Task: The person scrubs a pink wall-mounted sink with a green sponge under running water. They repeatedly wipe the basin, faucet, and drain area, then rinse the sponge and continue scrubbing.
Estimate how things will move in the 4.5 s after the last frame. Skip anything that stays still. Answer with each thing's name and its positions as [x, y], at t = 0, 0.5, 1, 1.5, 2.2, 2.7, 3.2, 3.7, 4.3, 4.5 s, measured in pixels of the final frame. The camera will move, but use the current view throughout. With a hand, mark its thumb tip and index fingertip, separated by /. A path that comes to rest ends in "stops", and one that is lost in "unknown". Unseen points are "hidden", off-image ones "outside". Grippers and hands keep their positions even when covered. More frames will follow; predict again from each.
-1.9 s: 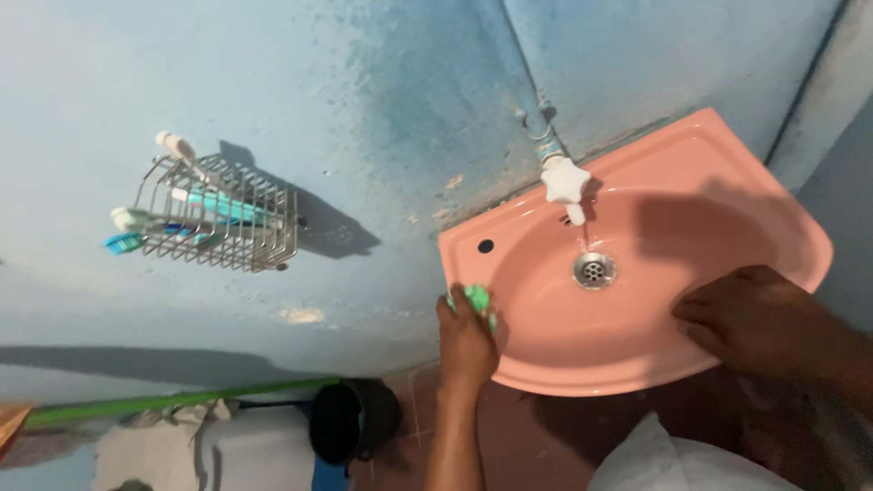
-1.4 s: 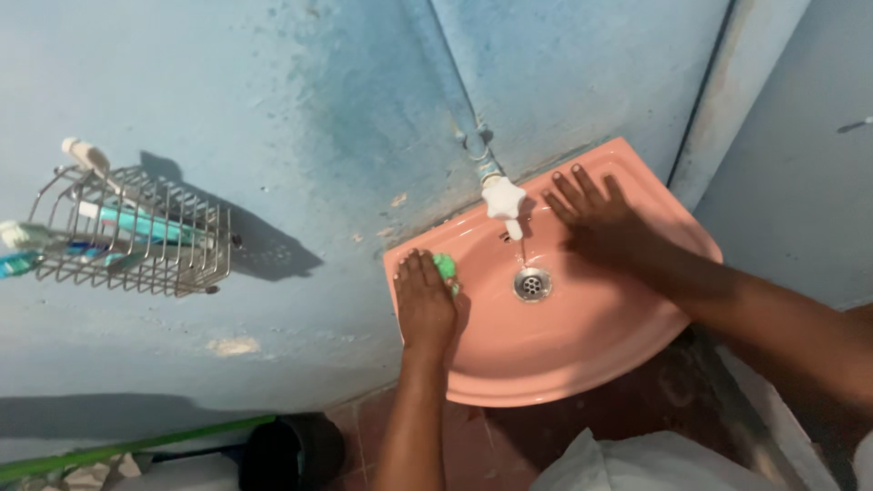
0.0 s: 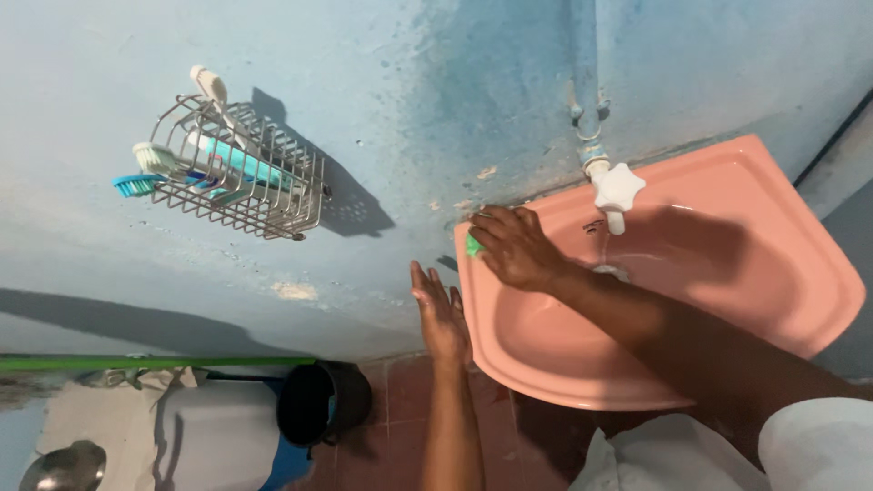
green sponge: [476, 244] [464, 307] [462, 283] [455, 291] [535, 370] [559, 387] [541, 381] [606, 382] [700, 193] [644, 188]
left hand: [416, 291]/[415, 264] [391, 314]/[425, 273] [394, 332]/[427, 289] [382, 342]/[410, 297] [496, 294]/[486, 275] [499, 300]/[488, 273] [512, 306]/[485, 269] [544, 297]/[480, 268] [537, 305]/[504, 266] [531, 302]/[504, 265]
right hand: [480, 258]/[470, 231] [472, 319]/[454, 285] [467, 302]/[450, 264] [457, 307]/[447, 269] [550, 390]/[531, 353] [564, 406]/[551, 361] [549, 417]/[539, 361] [625, 401]/[619, 375] [688, 215]/[689, 166] [645, 212]/[634, 162]

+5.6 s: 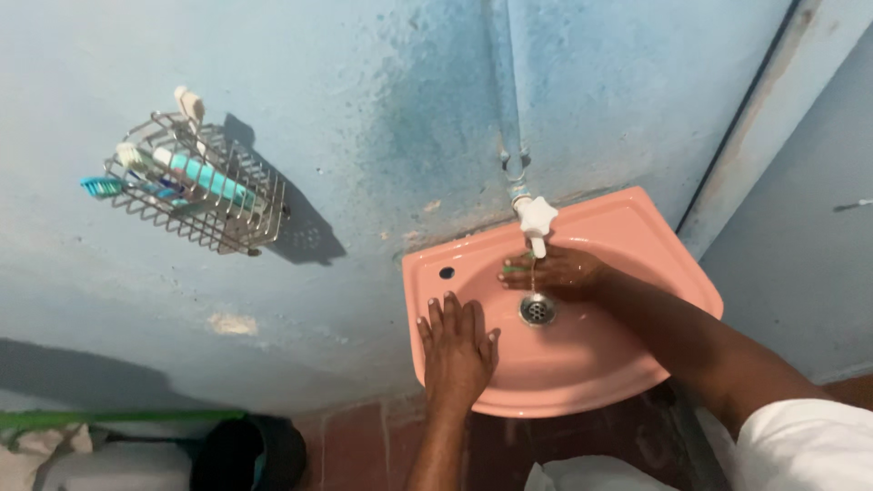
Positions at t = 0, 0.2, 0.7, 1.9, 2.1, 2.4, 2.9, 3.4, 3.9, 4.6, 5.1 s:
green sponge: [514, 270] [511, 252] [526, 261] [523, 364] [568, 336] [532, 365] [591, 341] [497, 363] [539, 366] [563, 362] [562, 344]
left hand: [493, 329]/[470, 299] [491, 330]/[469, 300] [487, 329]/[461, 304] [458, 313]/[439, 289] [456, 312]/[440, 289] [450, 312]/[438, 288] [431, 318]/[422, 291] [416, 327]/[408, 298] [453, 322]/[445, 293] [542, 362]/[526, 333] [515, 352]/[496, 320]
right hand: [541, 286]/[504, 279] [534, 281]/[501, 273] [533, 286]/[501, 282] [541, 373]/[512, 355] [564, 351]/[537, 326] [541, 374]/[519, 349] [518, 371]/[500, 341] [501, 360]/[479, 337] [544, 369]/[528, 362] [593, 338]/[566, 337] [576, 340]/[553, 337]

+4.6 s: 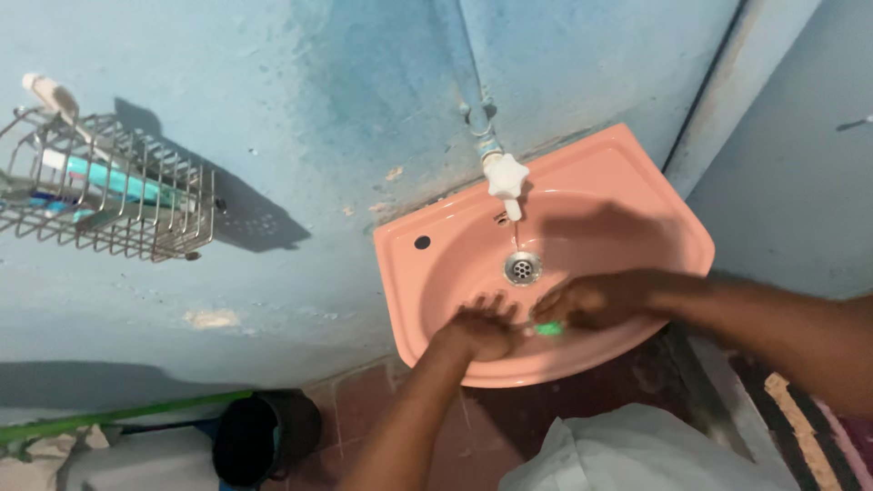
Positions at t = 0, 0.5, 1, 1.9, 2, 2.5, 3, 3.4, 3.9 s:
green sponge: [548, 327] [545, 309] [522, 326] [536, 268] [545, 283] [517, 285] [518, 289] [508, 291] [516, 268]
left hand: [525, 331]/[509, 301] [498, 322]/[478, 289] [499, 322]/[484, 288] stops
right hand: [577, 300]/[550, 301] [560, 305]/[536, 303] [535, 321]/[511, 315] [536, 280]/[530, 275] [545, 288]/[534, 279] [527, 278]/[523, 274] [536, 283]/[516, 283] [518, 284]/[501, 286] [526, 268]/[520, 256]

